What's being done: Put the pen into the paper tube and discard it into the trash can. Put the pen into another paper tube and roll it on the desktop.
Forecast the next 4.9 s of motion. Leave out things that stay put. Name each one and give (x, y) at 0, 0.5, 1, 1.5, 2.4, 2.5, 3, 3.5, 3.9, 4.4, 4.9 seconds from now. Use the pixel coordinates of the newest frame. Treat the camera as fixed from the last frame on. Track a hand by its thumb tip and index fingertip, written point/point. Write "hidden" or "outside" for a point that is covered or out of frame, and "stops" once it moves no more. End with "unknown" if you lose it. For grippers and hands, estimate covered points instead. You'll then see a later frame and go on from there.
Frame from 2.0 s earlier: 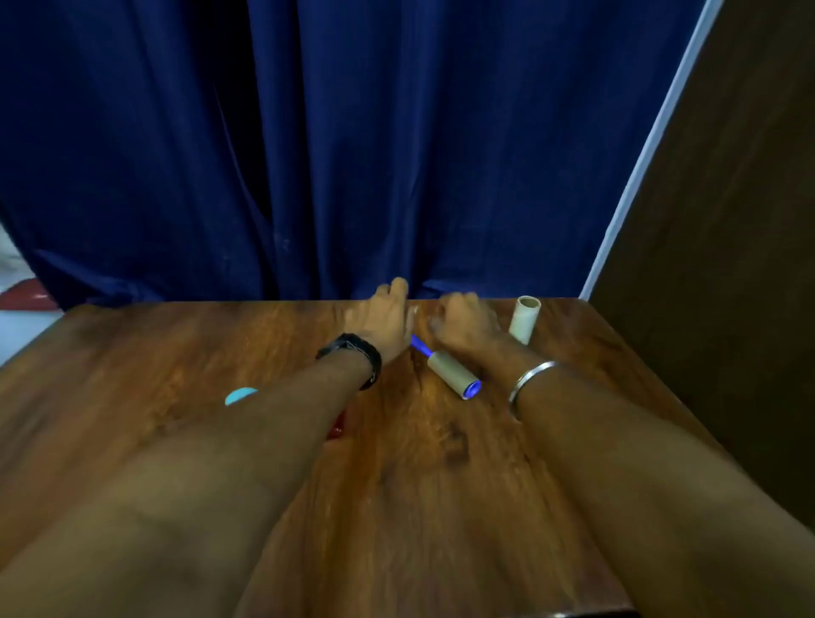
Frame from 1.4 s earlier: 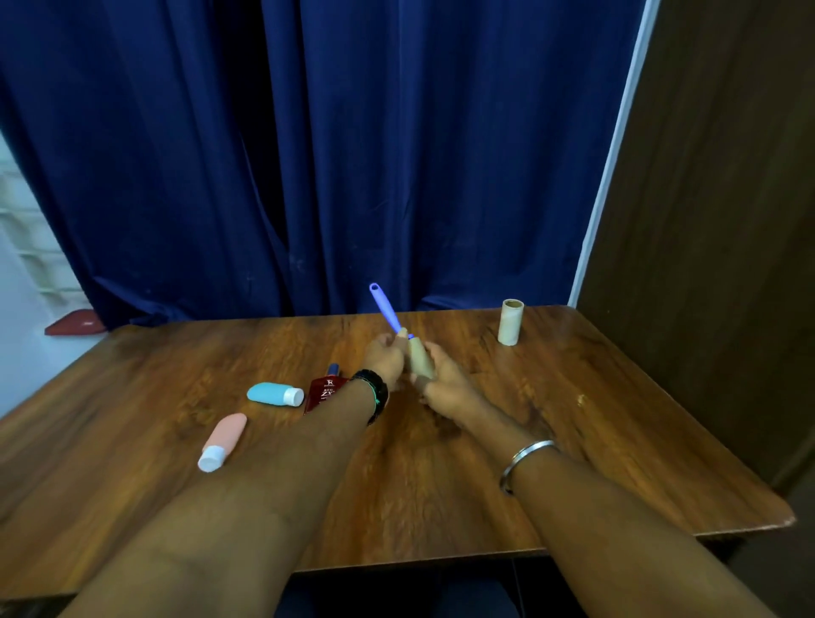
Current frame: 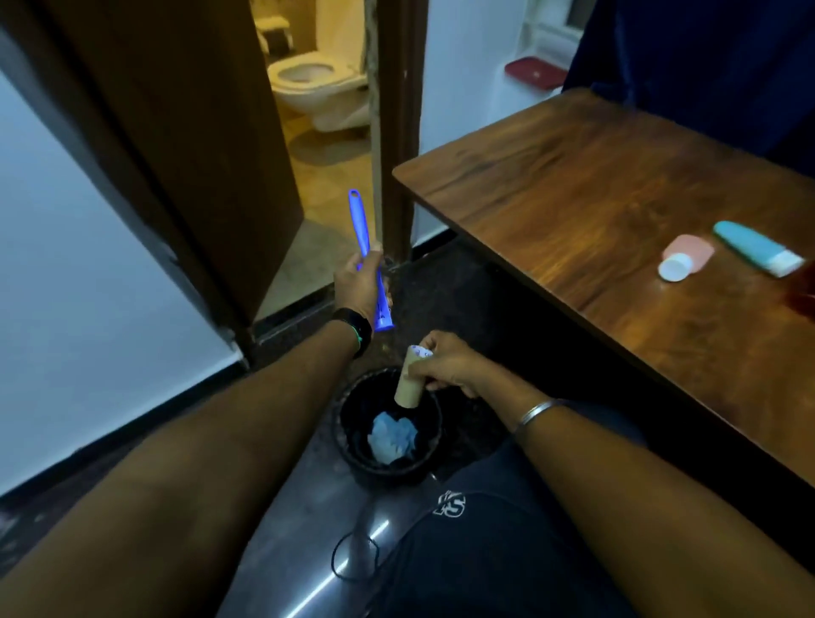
blue lint roller handle: (371, 261) (358, 326) (431, 238) (790, 123) outside outside outside outside outside outside outside
brown cardboard tube: (413, 377) (397, 431) (397, 431) hidden hidden hidden hidden hidden hidden hidden hidden
left hand: (380, 249)/(380, 268) (369, 315)/(365, 333) (431, 231)/(439, 252) (798, 120)/(809, 146) outside outside outside outside outside outside outside
right hand: (405, 375)/(420, 357) (421, 381)/(431, 364) (440, 256)/(440, 252) (792, 171)/(800, 148) outside outside outside outside outside outside outside

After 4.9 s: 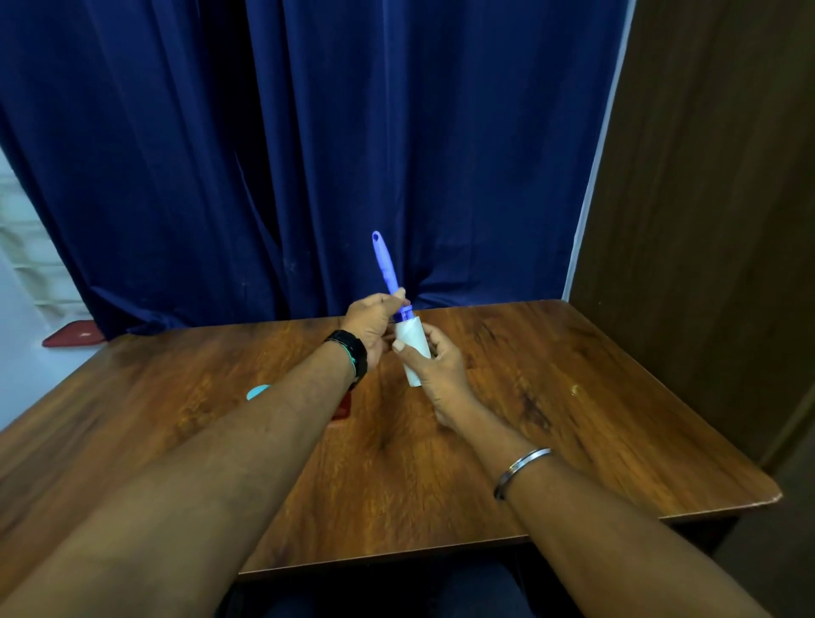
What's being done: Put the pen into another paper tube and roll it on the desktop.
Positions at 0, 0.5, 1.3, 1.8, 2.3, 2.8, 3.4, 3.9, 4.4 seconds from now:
blue lint roller handle: (397, 297) (398, 311) (437, 355) (459, 380) (528, 355) (457, 389) (506, 357) (517, 368) (503, 379)
white paper tube: (414, 352) (413, 355) (421, 368) (441, 362) (512, 339) (439, 370) (488, 342) (500, 352) (482, 363)
left hand: (406, 292)/(407, 306) (413, 321)/(405, 325) (463, 351)/(436, 360) (451, 419)/(421, 388) (449, 418)/(417, 382) (448, 423)/(417, 389) (450, 420)/(414, 383) (448, 423)/(412, 387) (452, 394)/(436, 338)
right hand: (395, 342)/(404, 326) (398, 346)/(401, 332) (457, 348)/(457, 346) (465, 388)/(467, 369) (526, 366)/(533, 353) (461, 395)/(459, 389) (512, 364)/(510, 360) (515, 381)/(522, 366) (516, 388)/(509, 388)

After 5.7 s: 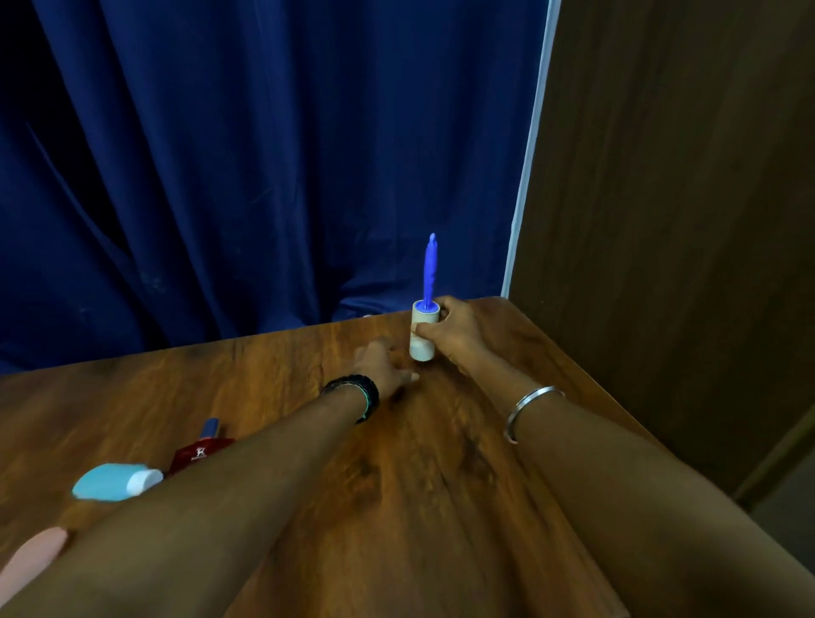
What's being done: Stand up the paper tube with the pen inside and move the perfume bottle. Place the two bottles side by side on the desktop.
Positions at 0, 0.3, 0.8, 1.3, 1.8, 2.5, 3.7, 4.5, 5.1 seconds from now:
red perfume bottle: (200, 454) (200, 454) (200, 454) (200, 454) (208, 471) (242, 421) (349, 330) stops
light blue squeeze bottle: (117, 482) (117, 482) (117, 482) (117, 482) (117, 482) (117, 482) (117, 482) (131, 473) (126, 451)
left hand: (417, 374)/(396, 346) (420, 365)/(402, 346) (419, 371)/(400, 348) (370, 374)/(345, 348) (202, 443)/(188, 429) (238, 425)/(213, 421) (350, 345)/(322, 320) (104, 468)/(87, 472) (69, 529)/(12, 532)
right hand: (415, 331)/(427, 309) (417, 320)/(430, 301) (408, 333)/(427, 310) (376, 353)/(380, 335) (249, 428)/(254, 424) (239, 435)/(244, 422) (357, 345)/(370, 318) (143, 466)/(148, 461) (101, 496)/(138, 446)

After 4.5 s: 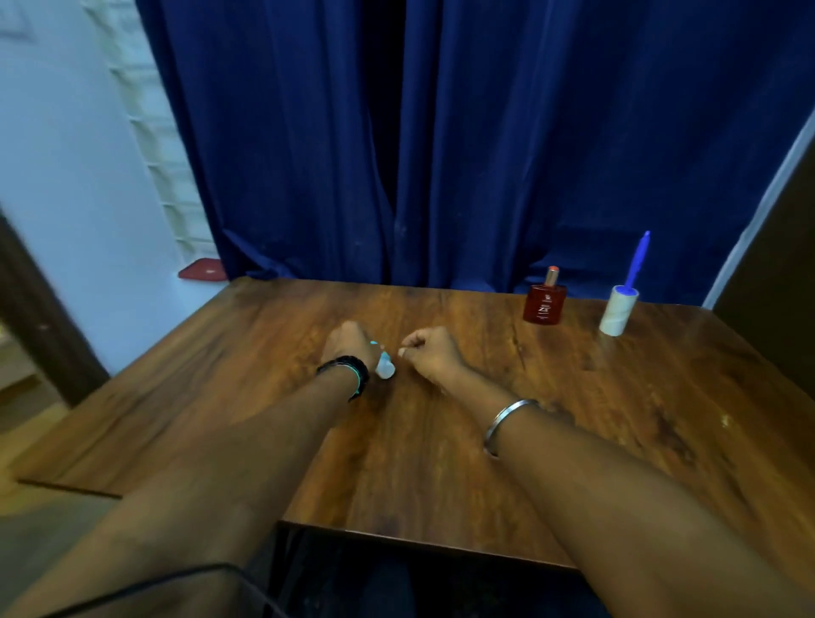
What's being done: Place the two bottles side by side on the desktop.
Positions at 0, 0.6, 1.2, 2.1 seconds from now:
light blue squeeze bottle: (379, 359) (374, 345) (492, 301) (499, 298)
pink squeeze bottle: (338, 385) (337, 390) (453, 297) (479, 290)
left hand: (380, 346)/(368, 345) (359, 376)/(325, 368) (463, 314)/(443, 283) (487, 311)/(466, 279)
right hand: (400, 353)/(402, 351) (371, 365)/(389, 341) (480, 316)/(501, 301) (492, 312)/(514, 293)

